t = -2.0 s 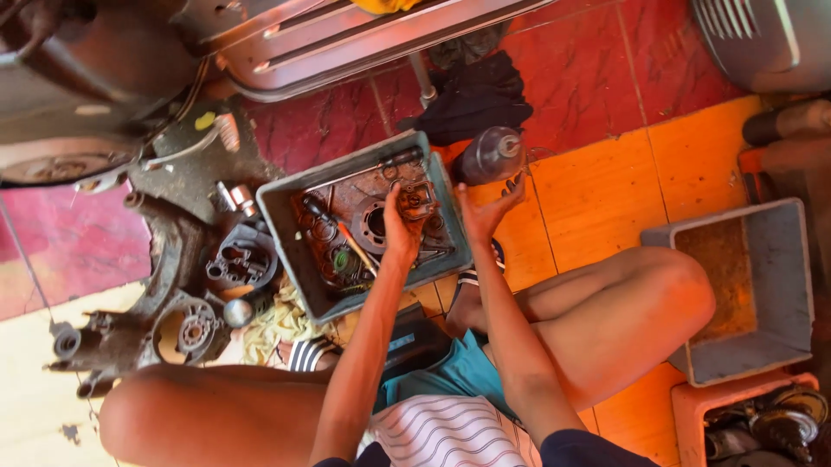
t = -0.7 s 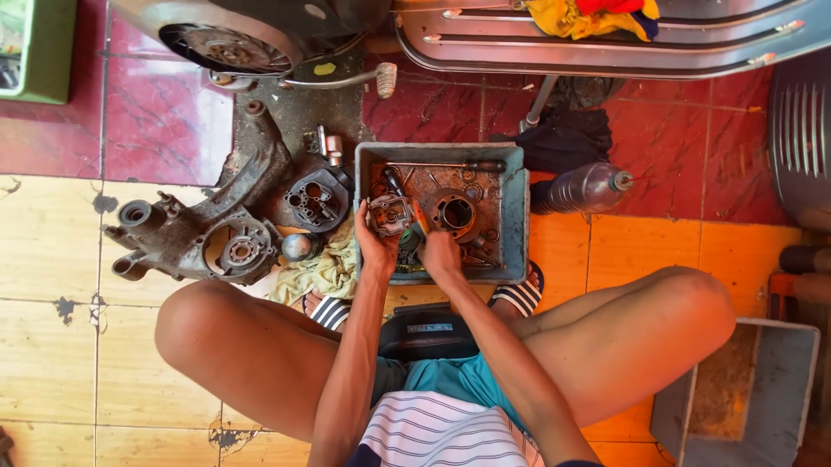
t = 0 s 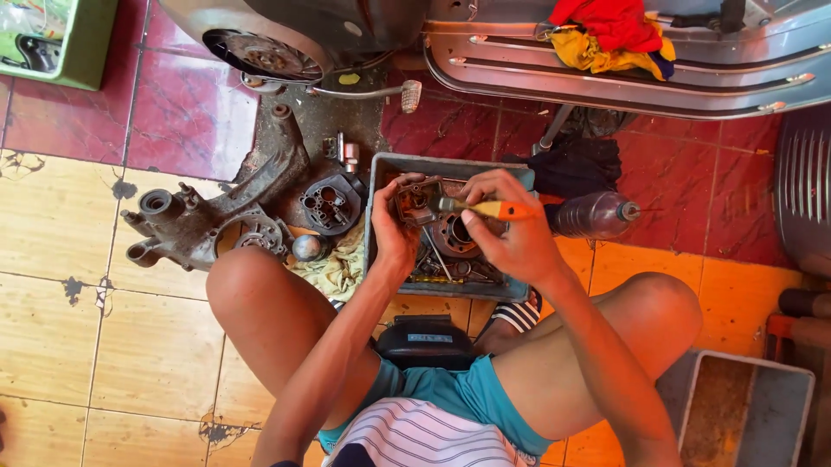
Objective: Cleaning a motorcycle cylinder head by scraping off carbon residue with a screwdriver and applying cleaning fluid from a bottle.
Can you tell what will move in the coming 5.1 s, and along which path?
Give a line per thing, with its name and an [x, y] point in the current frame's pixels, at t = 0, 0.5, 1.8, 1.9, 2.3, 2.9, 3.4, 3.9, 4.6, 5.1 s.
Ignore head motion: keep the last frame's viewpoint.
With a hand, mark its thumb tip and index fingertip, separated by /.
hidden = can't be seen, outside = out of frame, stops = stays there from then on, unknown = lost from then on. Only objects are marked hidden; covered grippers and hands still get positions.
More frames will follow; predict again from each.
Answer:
small dirty metal engine part: [418, 202] [413, 219] [431, 231] [432, 234] [436, 236] [435, 235] [431, 233] stops
brush with orange-tipped wooden handle: [486, 209] [457, 244] [453, 259] [453, 269] [454, 260] [454, 260] [457, 259] [462, 251] stops
left hand: [392, 180]/[418, 171] [385, 212]/[407, 194] [401, 215]/[415, 219] [410, 212]/[426, 215] [412, 216]/[428, 220] [412, 216]/[438, 213] [409, 218]/[430, 214] [401, 220]/[420, 213] [401, 211]/[404, 205] [403, 200]/[412, 212]
right hand: [464, 211]/[470, 204] [443, 238]/[442, 232] [445, 263]/[433, 253] [444, 264]/[431, 259] [448, 256]/[429, 252] [446, 255]/[426, 250] [452, 254]/[433, 253] [460, 251]/[444, 254] [464, 243]/[447, 238] [460, 244]/[448, 238]

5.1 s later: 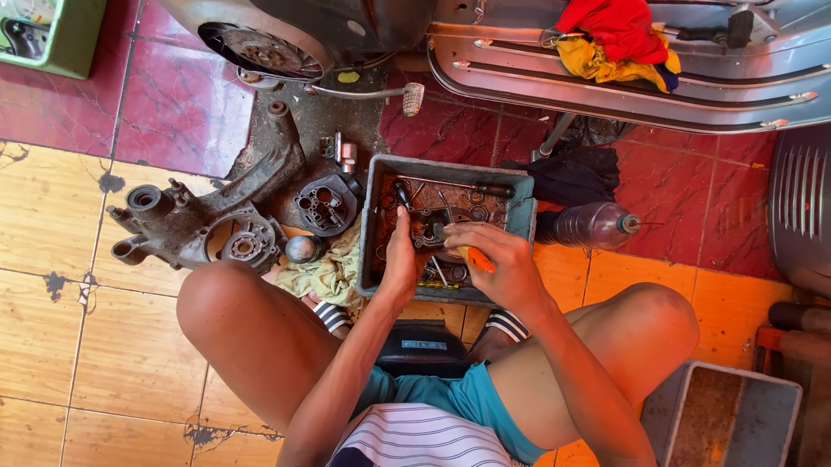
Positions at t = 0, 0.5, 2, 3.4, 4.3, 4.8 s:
small dirty metal engine part: [428, 230] [433, 234] [440, 234] [438, 245] stops
left hand: [401, 200]/[410, 212] [405, 208]/[418, 218] [412, 220]/[431, 210] [418, 217]/[431, 226] [424, 218]/[436, 216] [427, 218]/[436, 222]

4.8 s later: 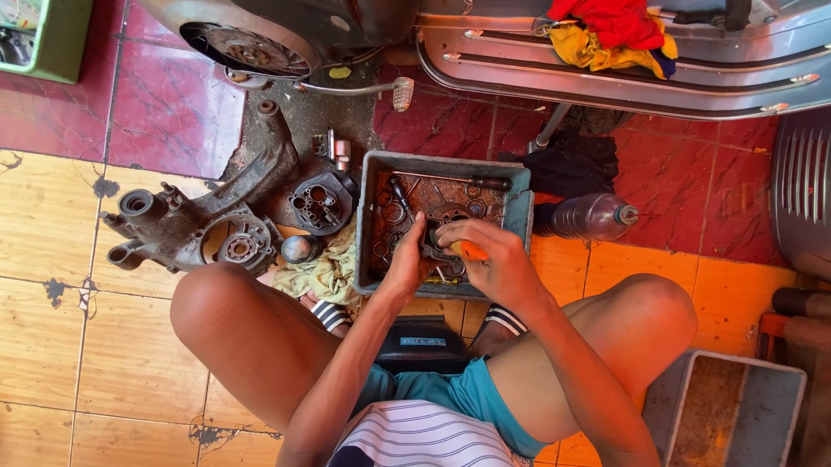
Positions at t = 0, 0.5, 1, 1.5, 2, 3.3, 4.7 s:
small dirty metal engine part: [438, 241] [436, 241] [436, 239] [436, 239] [427, 237] [414, 232] [428, 235]
brush with orange-tipped wooden handle: [462, 248] [458, 250] [466, 255] [473, 244] [469, 249] [463, 266] [466, 255]
left hand: [423, 214]/[432, 217] [424, 214]/[431, 215] [425, 217]/[424, 210] [428, 214]/[425, 208] [416, 203]/[404, 208] [386, 221]/[410, 209] [402, 216]/[424, 213]

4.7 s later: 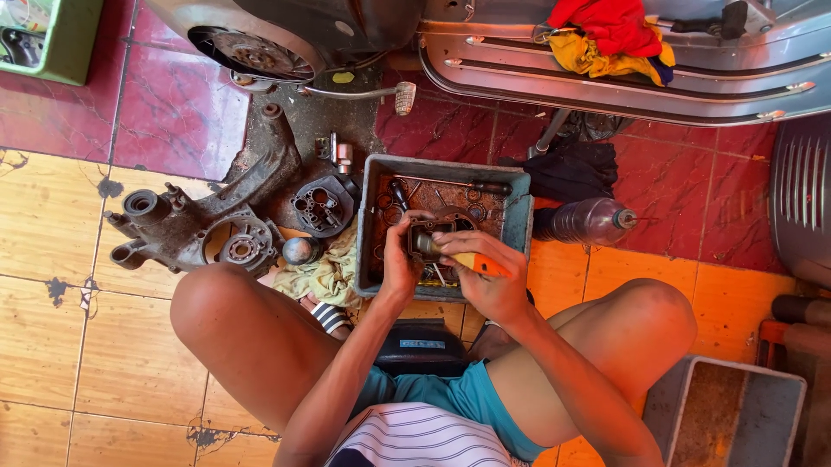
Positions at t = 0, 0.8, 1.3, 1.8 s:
left hand: [403, 219]/[425, 216] [402, 227]/[420, 218] [383, 229]/[403, 215] [392, 230]/[415, 215]
right hand: [440, 250]/[438, 247] [443, 254]/[442, 251] [437, 256]/[446, 249] [453, 263]/[446, 248]

